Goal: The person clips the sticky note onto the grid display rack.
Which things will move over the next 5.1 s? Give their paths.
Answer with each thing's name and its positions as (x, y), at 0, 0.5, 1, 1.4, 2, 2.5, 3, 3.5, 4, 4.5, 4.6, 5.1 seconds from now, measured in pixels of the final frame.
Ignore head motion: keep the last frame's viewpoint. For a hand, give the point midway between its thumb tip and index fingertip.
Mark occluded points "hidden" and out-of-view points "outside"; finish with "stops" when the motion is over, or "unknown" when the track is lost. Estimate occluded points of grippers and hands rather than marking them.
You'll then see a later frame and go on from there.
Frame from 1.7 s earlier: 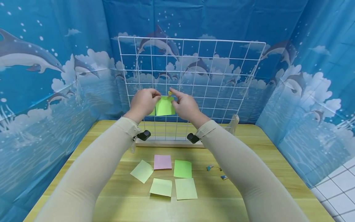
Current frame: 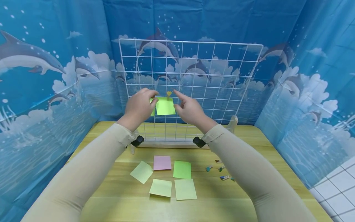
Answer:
left hand: (164, 98) (163, 108) (161, 120) (160, 126) (161, 134) (161, 138) (162, 142) (163, 144) (164, 147) unknown
right hand: (179, 97) (184, 105) (195, 116) (200, 120) (207, 126) (212, 132) (217, 138) (220, 141) (222, 143) (223, 145) (223, 146) (223, 149)

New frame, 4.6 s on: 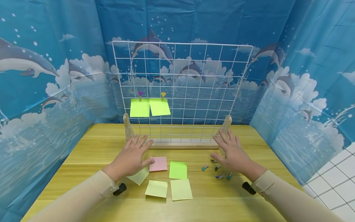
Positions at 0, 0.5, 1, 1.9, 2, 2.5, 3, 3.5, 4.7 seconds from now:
left hand: (159, 150) (160, 152) (160, 152) (160, 153) (160, 153) (160, 155) (161, 160) (161, 161) (161, 163)
right hand: (217, 145) (217, 148) (218, 153) (220, 158) (220, 158) (220, 160) (220, 162) stops

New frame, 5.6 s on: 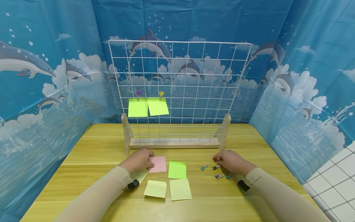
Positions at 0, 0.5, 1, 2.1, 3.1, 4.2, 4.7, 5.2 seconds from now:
pink sticky note: (158, 164) (158, 164) (158, 164) (158, 162) (165, 151) (173, 141) (176, 133) (179, 124)
wooden clip with red heart: (216, 160) (216, 160) (218, 158) (217, 155) (214, 151) (214, 144) (213, 139) (213, 133)
left hand: (160, 164) (160, 163) (160, 159) (162, 155) (167, 147) (175, 136) (178, 126) (180, 114)
right hand: (220, 162) (222, 163) (222, 160) (221, 156) (220, 151) (220, 143) (220, 139) (220, 132)

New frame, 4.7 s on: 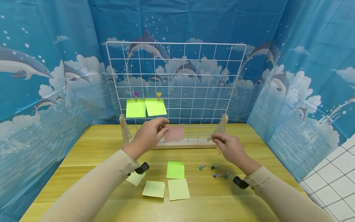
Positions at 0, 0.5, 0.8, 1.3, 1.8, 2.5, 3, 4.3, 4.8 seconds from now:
pink sticky note: (174, 133) (176, 124) (176, 119) (176, 115) (176, 111) (175, 108) stops
wooden clip with red heart: (211, 139) (211, 133) (211, 130) (208, 125) (201, 119) (190, 108) (182, 100) (177, 98) (176, 99)
left hand: (175, 126) (177, 114) (177, 109) (176, 104) (176, 101) stops
right hand: (218, 138) (218, 132) (217, 129) (215, 125) (209, 119) (198, 107) (189, 99) (182, 96) (182, 98)

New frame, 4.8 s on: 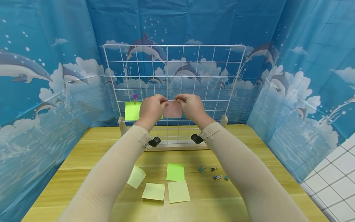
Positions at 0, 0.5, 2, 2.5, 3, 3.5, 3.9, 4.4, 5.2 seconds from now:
left hand: (174, 102) (174, 102) (174, 103) (174, 103) (174, 103) (174, 103) (174, 103) (174, 104) (170, 111)

